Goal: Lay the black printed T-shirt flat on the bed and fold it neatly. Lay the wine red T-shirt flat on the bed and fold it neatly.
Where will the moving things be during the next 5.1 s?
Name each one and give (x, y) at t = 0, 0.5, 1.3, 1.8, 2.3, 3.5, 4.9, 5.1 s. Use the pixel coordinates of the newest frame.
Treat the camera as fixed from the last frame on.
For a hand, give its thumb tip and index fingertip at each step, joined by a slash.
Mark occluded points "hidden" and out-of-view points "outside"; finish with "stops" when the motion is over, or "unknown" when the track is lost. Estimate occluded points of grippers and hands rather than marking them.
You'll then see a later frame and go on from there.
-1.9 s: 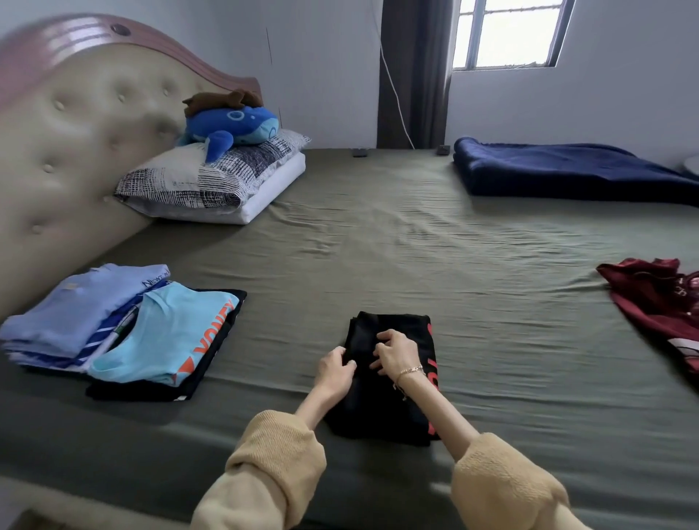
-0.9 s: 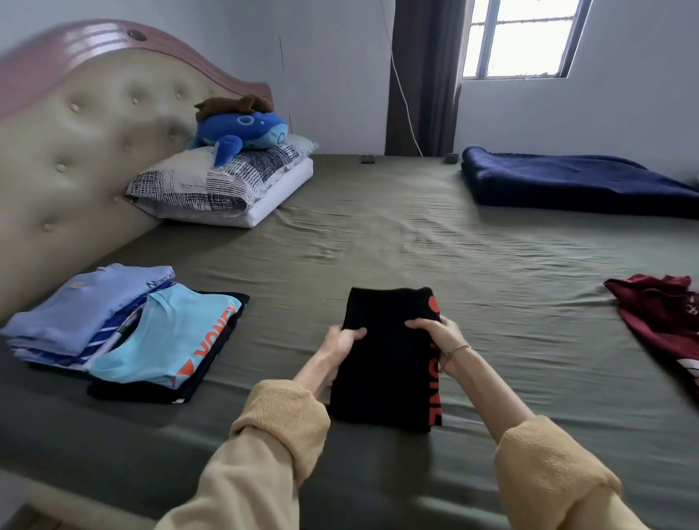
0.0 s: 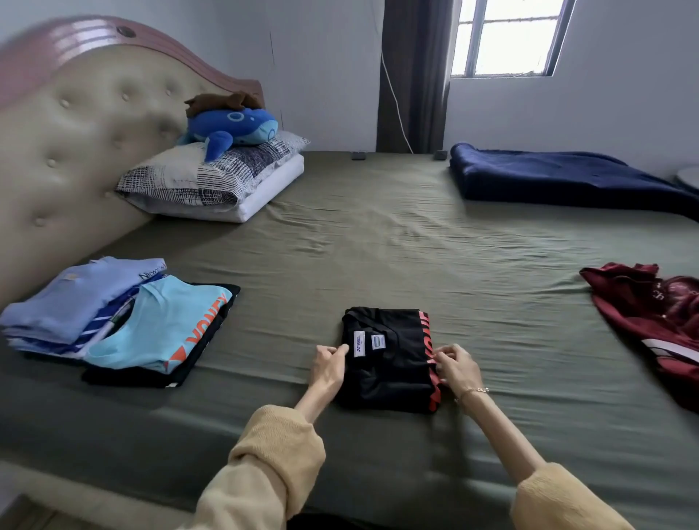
black T-shirt with orange print: (390, 360) (374, 365) (159, 289) (163, 318) stops
wine red T-shirt: (655, 322) (655, 322) (655, 322) (655, 322) (655, 322) (655, 322) (651, 320) (565, 323)
left hand: (343, 344)/(342, 355) (353, 361)/(348, 342) (115, 297)/(107, 284) (104, 329)/(96, 333) (166, 313)/(163, 294) (493, 336)/(480, 313) (473, 345)/(478, 331) (394, 327)/(407, 326)
right hand: (435, 358)/(430, 357) (390, 344)/(382, 344) (176, 272)/(169, 268) (183, 298)/(209, 298) (180, 303)/(194, 286) (521, 338)/(535, 308) (480, 365)/(477, 338) (413, 358)/(414, 334)

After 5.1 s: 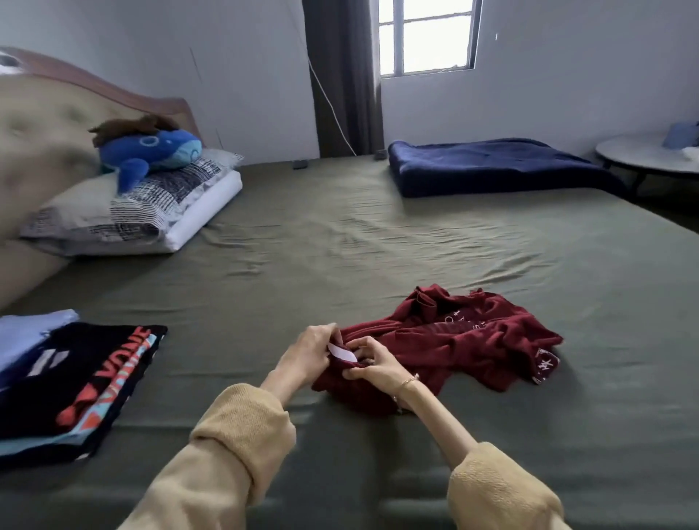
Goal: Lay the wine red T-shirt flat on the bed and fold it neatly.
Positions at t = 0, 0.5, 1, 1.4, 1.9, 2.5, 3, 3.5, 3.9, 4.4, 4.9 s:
wine red T-shirt: (442, 342) (392, 366) (360, 350) (361, 362) (361, 369) (363, 351) (342, 311) (353, 318) (324, 355) (319, 344) (328, 279)
left hand: (323, 349)/(338, 344) (317, 383)/(286, 362) (233, 349)/(253, 313) (313, 369)/(304, 333) (309, 373)/(304, 360) (337, 312)/(332, 315) (229, 275)/(234, 263) (318, 323)/(322, 296) (316, 294)/(323, 294) (295, 266)/(295, 263) (252, 216)/(259, 232)
right hand: (346, 378)/(347, 351) (375, 393)/(374, 352) (403, 353)/(396, 337) (420, 392)/(411, 378) (431, 374)/(449, 372) (409, 352)/(412, 336) (428, 250)/(418, 247) (372, 281)/(357, 245) (331, 305)/(343, 301) (351, 347)/(367, 342) (413, 237)/(408, 233)

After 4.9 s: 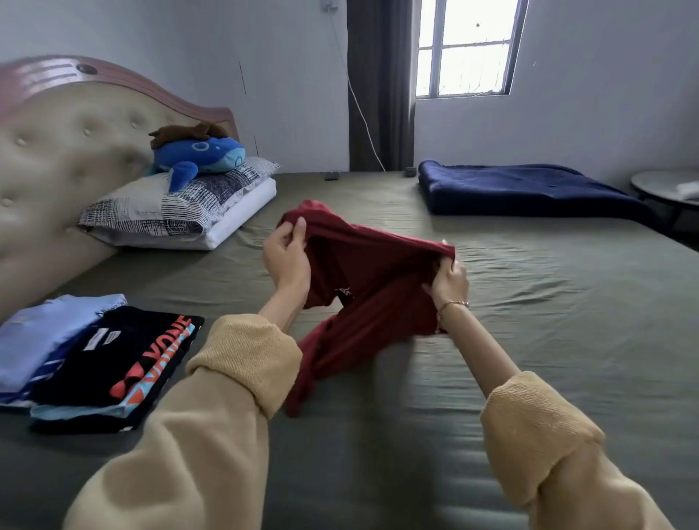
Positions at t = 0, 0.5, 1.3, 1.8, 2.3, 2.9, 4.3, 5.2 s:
wine red T-shirt: (366, 284) (354, 332) (355, 328) (373, 326) (381, 321) (370, 327) (364, 339) (352, 229)
left hand: (301, 221)/(306, 236) (311, 314)/(288, 290) (352, 385)/(350, 336) (359, 320)/(362, 312) (322, 246)/(327, 249) (285, 294)/(280, 294) (278, 303)/(289, 309) (305, 241)/(297, 211)
right hand: (446, 252)/(441, 248) (411, 328)/(420, 307) (402, 344)/(405, 341) (413, 283)/(420, 280) (452, 255)/(458, 253) (468, 252)/(474, 246) (439, 303)/(418, 302) (468, 200)/(469, 188)

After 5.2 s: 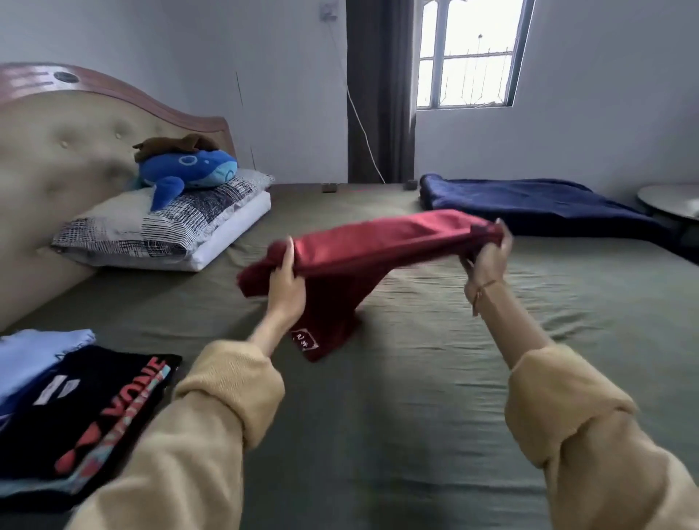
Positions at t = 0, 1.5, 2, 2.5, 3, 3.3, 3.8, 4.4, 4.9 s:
wine red T-shirt: (349, 262) (408, 394) (425, 407) (422, 412) (420, 413) (413, 412) (398, 412) (396, 408) (384, 414)
left hand: (295, 276)/(287, 240) (366, 467)/(364, 433) (409, 512)/(418, 515) outside (307, 446)/(310, 425) (250, 428)/(251, 430) (192, 435)/(195, 442) (262, 409)/(262, 415) (212, 413)/(219, 424)
right hand: (485, 232)/(485, 218) (589, 483)/(611, 475) outside/(618, 508) outside/(608, 514) (454, 481)/(445, 468) (325, 475)/(323, 447) (260, 478)/(265, 475) (267, 485)/(270, 500) (258, 488)/(252, 494)

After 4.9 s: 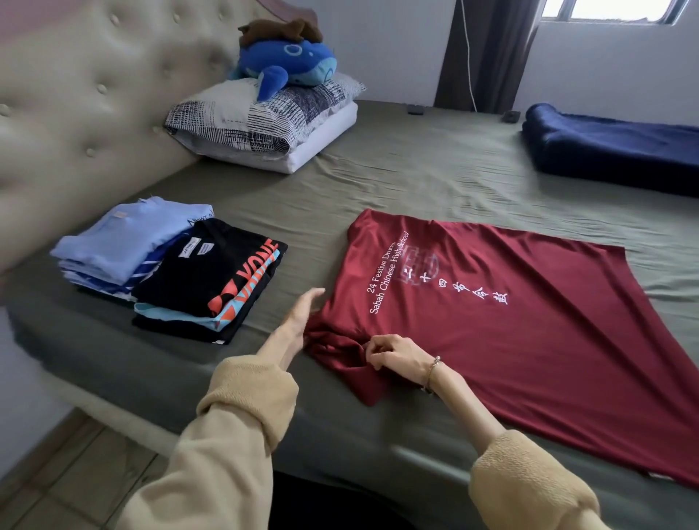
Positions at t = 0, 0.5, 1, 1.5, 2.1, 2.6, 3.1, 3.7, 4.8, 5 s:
wine red T-shirt: (500, 326) (494, 325) (495, 326) (498, 329) (471, 314) (482, 304) (471, 293) (468, 284) (472, 290) (475, 282)
left hand: (325, 295)/(332, 306) (303, 313)/(305, 290) (328, 339)/(314, 333) (316, 324)/(304, 338) (371, 260)/(382, 230) (395, 253)/(409, 214) (396, 252)/(403, 220) (391, 249)/(393, 241) (397, 230)/(395, 233) (393, 213)/(397, 215)
right hand: (370, 361)/(367, 364) (340, 375)/(347, 339) (359, 371)/(355, 370) (388, 359)/(377, 350) (468, 269)/(470, 260) (478, 269)/(477, 248) (459, 240)/(455, 227) (428, 252)/(425, 247) (439, 242)/(468, 245) (439, 234)/(464, 255)

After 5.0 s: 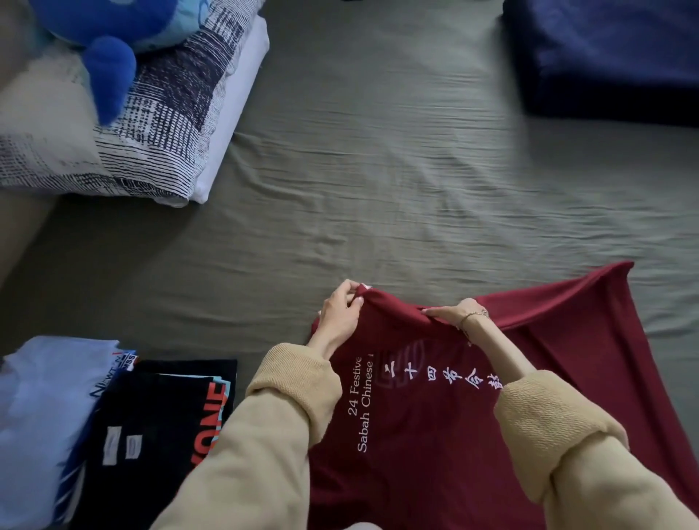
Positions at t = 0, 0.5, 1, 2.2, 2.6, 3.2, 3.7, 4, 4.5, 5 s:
wine red T-shirt: (470, 399) (460, 354) (422, 299) (415, 297) (446, 303) (476, 318) (476, 315) (473, 322) (466, 336) (474, 352)
left hand: (358, 298)/(364, 293) (341, 236)/(356, 214) (336, 206)/(354, 195) (364, 179)/(357, 174) (421, 209)/(421, 195) (472, 227)/(462, 233) (476, 222)/(462, 224) (494, 232)/(478, 216) (623, 435)/(605, 417) outside/(668, 516)
right hand: (419, 310)/(450, 320) (418, 229)/(423, 223) (401, 197)/(403, 193) (389, 174)/(396, 179) (497, 229)/(496, 234) (593, 248)/(591, 251) (590, 232)/(595, 228) (617, 253)/(637, 248) (634, 373)/(644, 376) (671, 481)/(694, 503)

